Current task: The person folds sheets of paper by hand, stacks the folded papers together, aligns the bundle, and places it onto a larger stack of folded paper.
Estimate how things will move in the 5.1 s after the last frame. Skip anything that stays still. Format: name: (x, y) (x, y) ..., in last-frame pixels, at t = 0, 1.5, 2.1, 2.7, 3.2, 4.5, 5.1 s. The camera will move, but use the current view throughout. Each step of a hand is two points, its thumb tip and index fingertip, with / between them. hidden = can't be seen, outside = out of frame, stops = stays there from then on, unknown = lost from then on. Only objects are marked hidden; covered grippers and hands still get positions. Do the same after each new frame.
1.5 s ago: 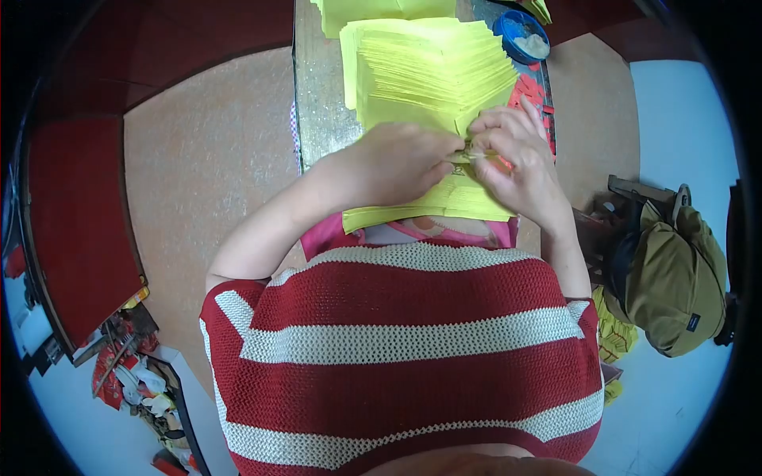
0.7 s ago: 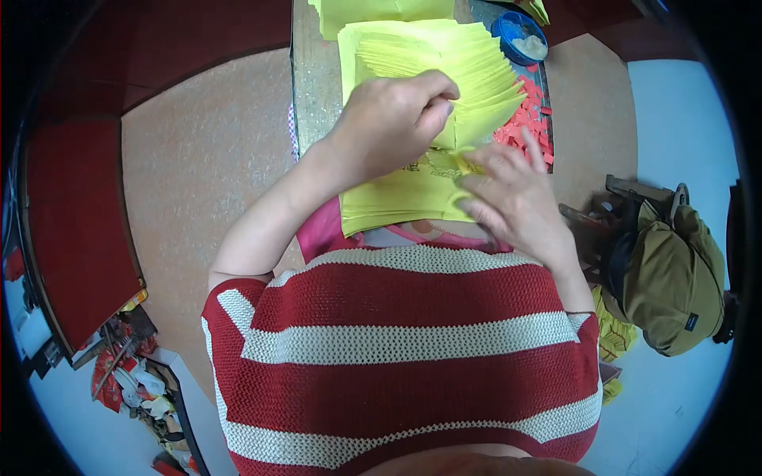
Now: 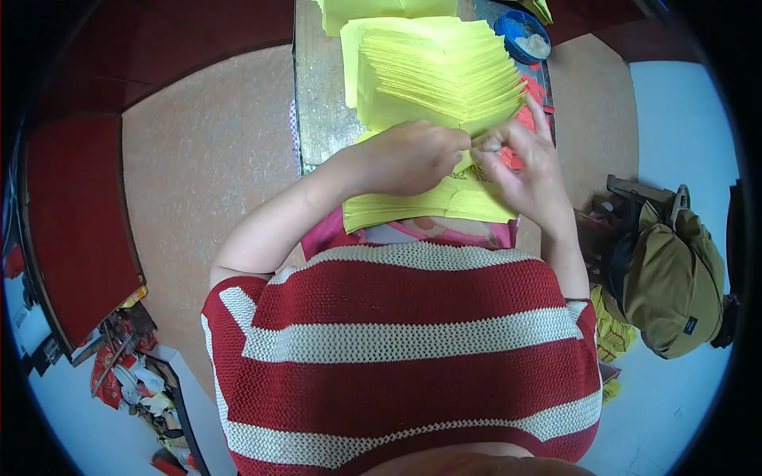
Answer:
left hand: (458, 159)/(455, 159) (456, 110)/(453, 104) (453, 160)/(458, 155) (462, 153)/(458, 143) (457, 158)/(460, 156) (452, 163)/(454, 160) (457, 121)/(460, 108)
right hand: (485, 154)/(496, 151) (471, 196)/(472, 174) (483, 163)/(494, 164) (482, 158)/(487, 151) (484, 154)/(491, 152) (492, 169)/(496, 170) (476, 172)/(479, 163)

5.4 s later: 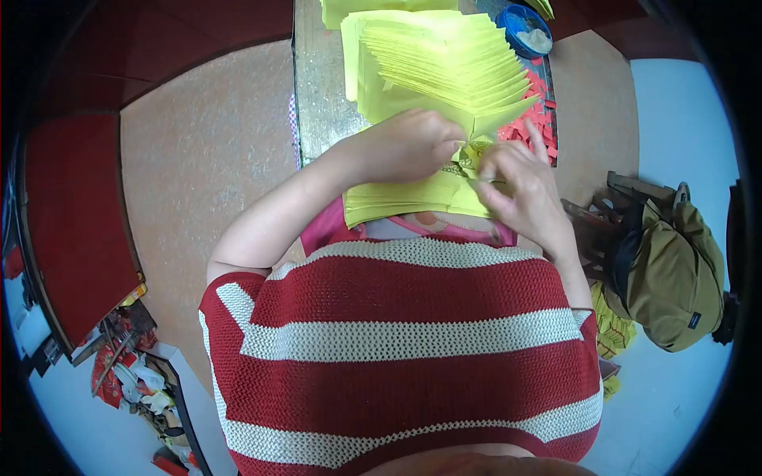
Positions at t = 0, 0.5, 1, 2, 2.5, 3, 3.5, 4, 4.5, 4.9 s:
left hand: (457, 151)/(454, 149) (462, 133)/(463, 129) (456, 153)/(457, 143) (455, 158)/(457, 145) (461, 163)/(461, 145) (449, 154)/(456, 145) (460, 151)/(457, 152) (458, 167)/(465, 151) (463, 153)/(462, 153) (470, 130)/(468, 114)
right hand: (482, 178)/(491, 176) (489, 188)/(487, 172) (478, 174)/(487, 173) (481, 180)/(489, 176) (479, 162)/(488, 147) (479, 164)/(489, 158) (506, 149)/(509, 145) (485, 159)/(488, 146) (489, 155)/(499, 150) (479, 174)/(482, 163)

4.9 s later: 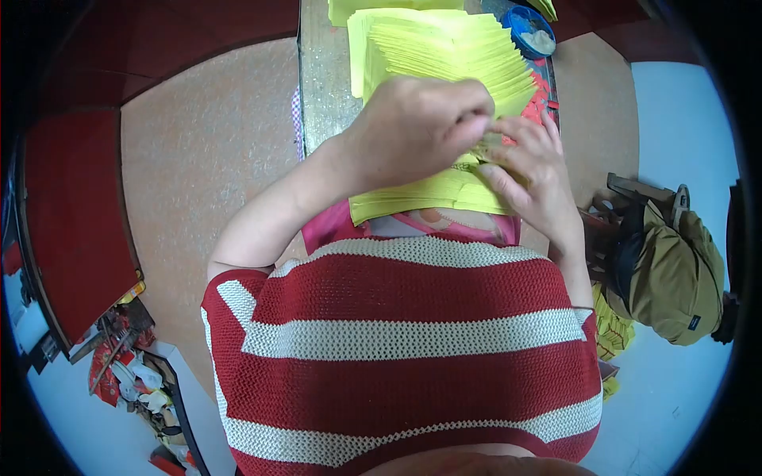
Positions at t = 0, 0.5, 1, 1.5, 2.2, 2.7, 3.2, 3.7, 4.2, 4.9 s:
left hand: (479, 128)/(477, 112) (462, 155)/(461, 155) (470, 121)/(470, 111) (464, 156)/(468, 153) (466, 154)/(471, 143) (464, 157)/(459, 156) (472, 142)/(474, 132) (464, 151)/(468, 149) (480, 130)/(482, 116) (466, 149)/(462, 148)
right hand: (485, 173)/(488, 162) (493, 160)/(501, 158) (481, 175)/(483, 163) (495, 163)/(505, 161) (488, 158)/(491, 150) (486, 152)/(495, 149) (486, 166)/(490, 151) (490, 153)/(497, 151) (482, 171)/(486, 159) (510, 163)/(516, 157)

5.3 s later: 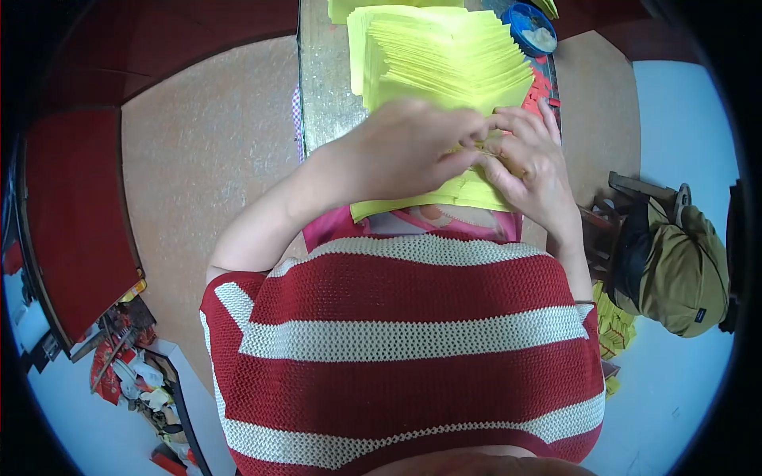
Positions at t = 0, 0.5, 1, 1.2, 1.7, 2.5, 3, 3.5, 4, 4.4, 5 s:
left hand: (468, 155)/(474, 138) (463, 153)/(463, 152) (465, 105)/(468, 92) (454, 157)/(458, 149) (466, 155)/(465, 149) (345, 3)/(342, 19) (347, 5)/(360, 18) outside outside outside outside
right hand: (487, 161)/(489, 150) (489, 153)/(498, 154) (482, 174)/(486, 161) (488, 157)/(493, 153) (495, 152)/(502, 143) (527, 40)/(525, 29) (524, 47)/(516, 37) (552, 28)/(536, 16) outside outside (552, 0)/outside

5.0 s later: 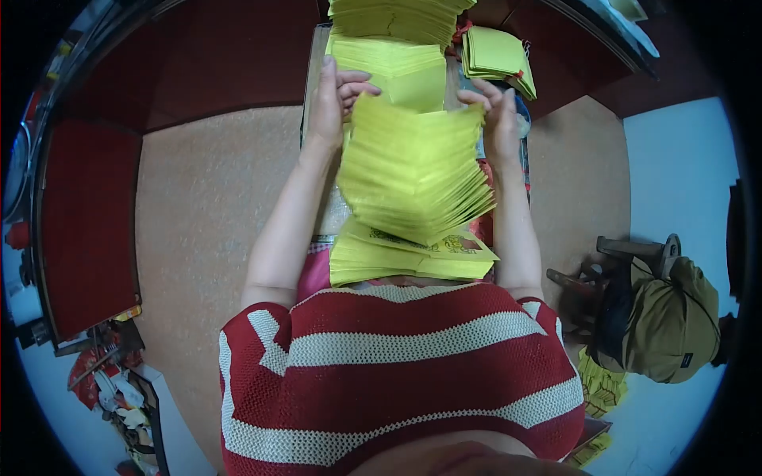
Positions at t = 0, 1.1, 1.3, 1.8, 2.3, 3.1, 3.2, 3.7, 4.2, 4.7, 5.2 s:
bundle of folded yellow papers: (414, 169) (412, 192) (411, 191) (414, 181) (414, 179) (411, 162) (408, 131) (401, 122) (398, 119) (394, 108) (394, 80)
left hand: (330, 62)/(373, 81) (367, 138)/(360, 139) (366, 128)/(357, 133) (404, 124)/(391, 123) (387, 86)/(409, 121) (330, 73)/(371, 98) (317, 66)/(357, 85) (306, 81)/(342, 95) (353, 111)/(347, 96) (350, 113)/(324, 89) (337, 136)/(372, 155)
right hand: (513, 95)/(472, 86) (471, 110)/(440, 135) (475, 112)/(443, 136) (492, 91)/(469, 82) (488, 99)/(456, 96) (451, 132)/(450, 83) (470, 124)/(464, 79) (462, 139)/(460, 84) (439, 132)/(447, 92) (433, 119)/(454, 83) (492, 127)/(468, 110)

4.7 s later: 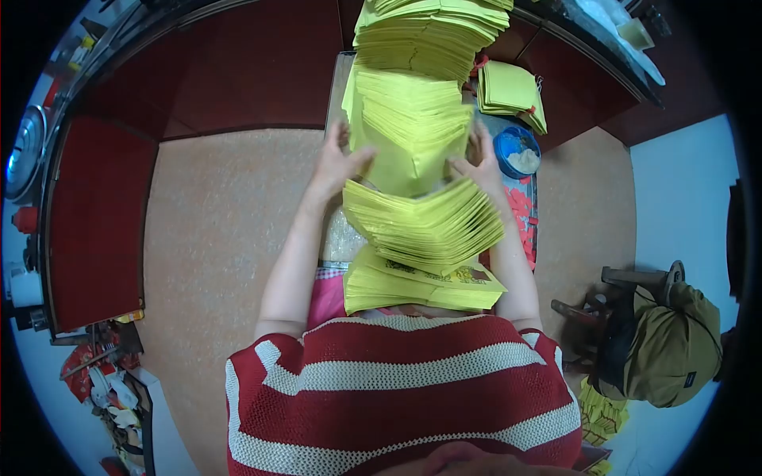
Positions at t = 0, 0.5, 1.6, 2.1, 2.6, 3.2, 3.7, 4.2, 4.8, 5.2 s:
stack of printed yellow paper sheets: (420, 288) (420, 288) (420, 288) (420, 288) (420, 288) (420, 288) (420, 288) (420, 288) (420, 260) (409, 255)
bundle of folded yellow papers: (412, 143) (412, 117) stops
bundle of folded yellow papers: (424, 228) (433, 231) (402, 185) (407, 177) (408, 179) (409, 169) stops
left hand: (370, 145)/(346, 120) (359, 169)/(391, 188) (377, 203)/(336, 149) (423, 243)/(422, 201) (429, 200)/(431, 160) (425, 140)/(421, 112) (454, 176)/(450, 146) (421, 231)/(433, 215) (362, 296)/(379, 240) (365, 284)/(367, 250)
right hand: (449, 155)/(470, 119) (505, 165)/(483, 148) (439, 209)/(472, 163) (469, 205)/(482, 155) (478, 205)/(476, 162) (489, 189)/(493, 160) (537, 118)/(549, 89) (506, 159)/(519, 128) (464, 290)/(472, 232) (459, 287)/(475, 234)

